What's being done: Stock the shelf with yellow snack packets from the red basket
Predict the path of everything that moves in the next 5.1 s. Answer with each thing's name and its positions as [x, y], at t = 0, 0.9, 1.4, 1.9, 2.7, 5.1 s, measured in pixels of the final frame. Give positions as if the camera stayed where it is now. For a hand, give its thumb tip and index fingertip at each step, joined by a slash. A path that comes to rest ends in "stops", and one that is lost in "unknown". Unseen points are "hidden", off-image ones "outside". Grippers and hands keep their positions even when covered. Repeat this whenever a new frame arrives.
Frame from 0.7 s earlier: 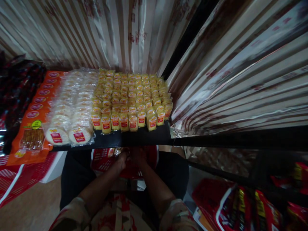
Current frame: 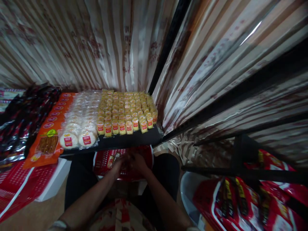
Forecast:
yellow snack packet: hidden [138, 135] [138, 127] stops
left hand: [129, 158]/[128, 156] [135, 133]/[134, 133] [137, 128]/[137, 125] [134, 133]/[136, 128] [135, 136]/[138, 130] [123, 156]/[122, 157]
right hand: [130, 158]/[127, 154] [140, 144]/[140, 133] [139, 143]/[138, 132] [137, 142]/[135, 133] [143, 140]/[142, 130] unknown

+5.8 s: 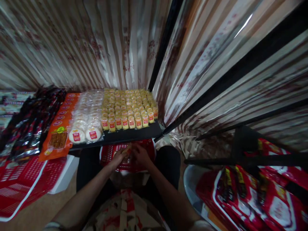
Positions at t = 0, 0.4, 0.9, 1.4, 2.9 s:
yellow snack packet: [127, 151] [131, 152] [136, 144] [145, 128] [154, 116]
right hand: [135, 150]/[131, 145] [137, 151]/[135, 146] [140, 151]/[140, 141] [153, 140]/[154, 131] [147, 130]/[147, 123]

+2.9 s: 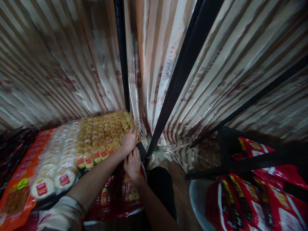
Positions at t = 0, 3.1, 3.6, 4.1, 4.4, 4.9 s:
yellow snack packet: hidden hidden hidden hidden [110, 190] [116, 185]

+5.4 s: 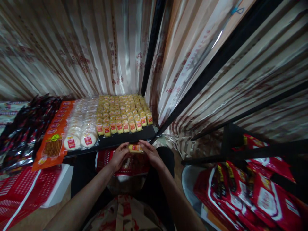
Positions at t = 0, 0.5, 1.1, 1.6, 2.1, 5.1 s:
yellow snack packet: [135, 148] [138, 141] [145, 132] [147, 123] [147, 121] [145, 123]
left hand: [131, 149]/[129, 144] [140, 148]/[134, 144] [145, 134]/[144, 132] [148, 126]/[148, 123] [147, 130]/[148, 121] [130, 159]/[130, 153]
right hand: [142, 145]/[140, 141] [142, 143]/[141, 140] [147, 135]/[147, 129] [148, 134]/[149, 125] [147, 131]/[148, 124] [129, 153]/[128, 152]

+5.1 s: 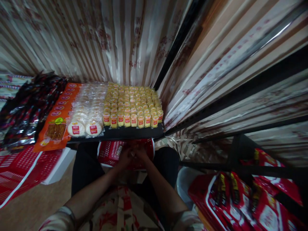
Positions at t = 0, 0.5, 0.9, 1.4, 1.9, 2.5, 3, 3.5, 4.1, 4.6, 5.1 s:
yellow snack packet: hidden [131, 149] [138, 143] [148, 117] [161, 118] [160, 117] [161, 115] [161, 119] stops
left hand: [133, 154]/[133, 148] [125, 150]/[130, 147] [137, 145]/[139, 135] [151, 122]/[148, 110] [163, 121]/[166, 113] [162, 120]/[165, 115] [164, 119]/[167, 117] [160, 128]/[162, 127] [132, 152]/[136, 151] unknown
right hand: [132, 148]/[132, 146] [135, 152]/[136, 145] [141, 148]/[140, 142] [155, 136]/[156, 126] [152, 134]/[150, 127] [153, 135]/[152, 128] [156, 131]/[162, 122] [153, 130]/[158, 121] [138, 148]/[132, 145] unknown

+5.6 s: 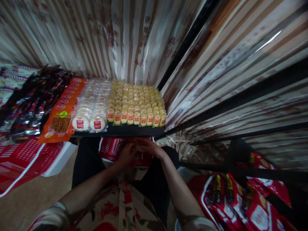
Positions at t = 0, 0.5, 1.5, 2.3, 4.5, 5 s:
yellow snack packet: hidden [137, 140] [124, 122] stops
yellow snack packet: hidden hidden hidden hidden [124, 146] [118, 142]
left hand: [134, 151]/[137, 145] [132, 143]/[133, 142] [121, 127]/[121, 125] [121, 126]/[122, 119] [120, 149]/[123, 146] [116, 141]/[114, 139]
right hand: [139, 146]/[136, 143] [141, 141]/[138, 135] [127, 126]/[127, 118] [128, 129]/[124, 122] unknown

